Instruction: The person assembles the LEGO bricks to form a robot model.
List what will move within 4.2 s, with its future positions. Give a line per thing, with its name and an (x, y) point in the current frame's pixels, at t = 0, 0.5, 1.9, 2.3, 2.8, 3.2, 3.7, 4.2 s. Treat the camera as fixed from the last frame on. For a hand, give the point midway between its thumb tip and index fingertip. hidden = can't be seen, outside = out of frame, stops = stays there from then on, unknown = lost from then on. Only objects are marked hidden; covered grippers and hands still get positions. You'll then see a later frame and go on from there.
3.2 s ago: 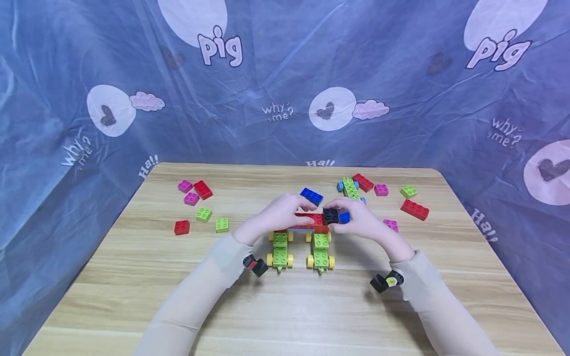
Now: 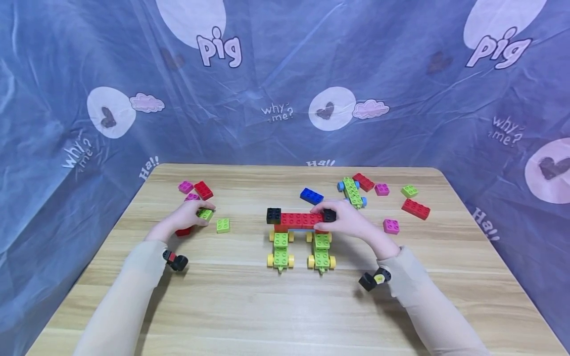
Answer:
lime green square brick: (205, 214) (206, 213) (252, 189) (273, 194) (286, 204) (292, 210) stops
left hand: (215, 217) (213, 217) (261, 190) (283, 196) (296, 206) (303, 211) (304, 215) (304, 217)

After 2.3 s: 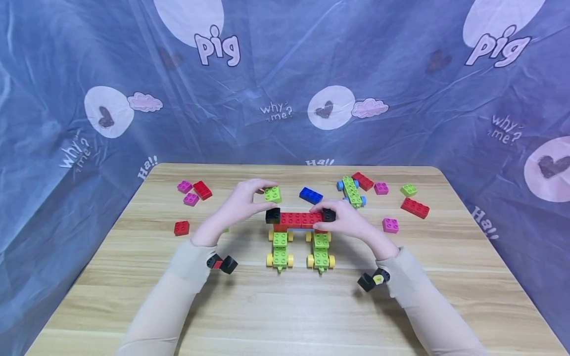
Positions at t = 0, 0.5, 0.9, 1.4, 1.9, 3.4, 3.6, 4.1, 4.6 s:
lime green square brick: (272, 194) (285, 203) (291, 209) (293, 212) stops
left hand: (282, 195) (295, 205) (302, 210) (303, 215) (303, 216) (303, 217) (303, 217) (303, 217) (298, 215)

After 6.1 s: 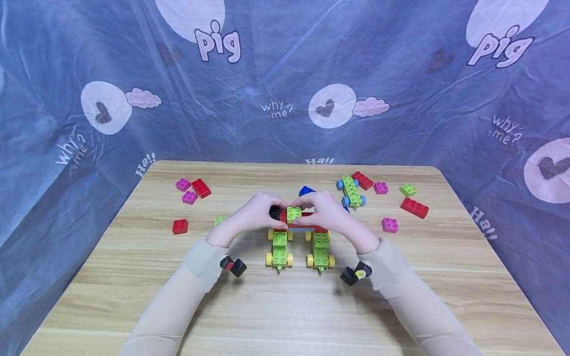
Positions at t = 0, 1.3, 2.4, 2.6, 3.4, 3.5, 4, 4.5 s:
left hand: (294, 218) (292, 222) (293, 222) (293, 222) (286, 217) (282, 216) (260, 203) (242, 202)
right hand: (297, 215) (296, 215) (296, 216) (296, 216) (299, 214) (303, 213) (316, 216) (318, 221)

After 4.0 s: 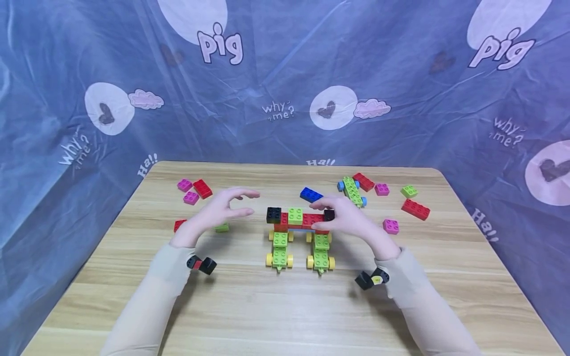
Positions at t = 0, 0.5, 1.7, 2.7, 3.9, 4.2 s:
lime green square brick: (223, 228) (223, 228) (222, 224) (232, 207) (293, 203) (308, 207)
left hand: (261, 204) (243, 202) (231, 226) (241, 208) (305, 204) (319, 208)

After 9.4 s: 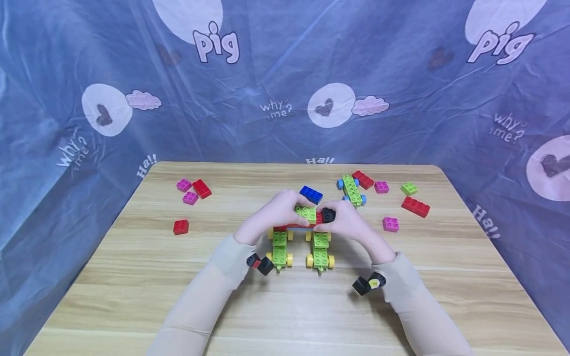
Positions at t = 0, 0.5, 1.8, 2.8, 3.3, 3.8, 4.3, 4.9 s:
left hand: (318, 216) (318, 216) (318, 216) (314, 214) (299, 213) stops
right hand: (321, 222) (320, 221) (320, 222) (319, 220) (336, 197) (337, 188) (327, 190) (318, 194)

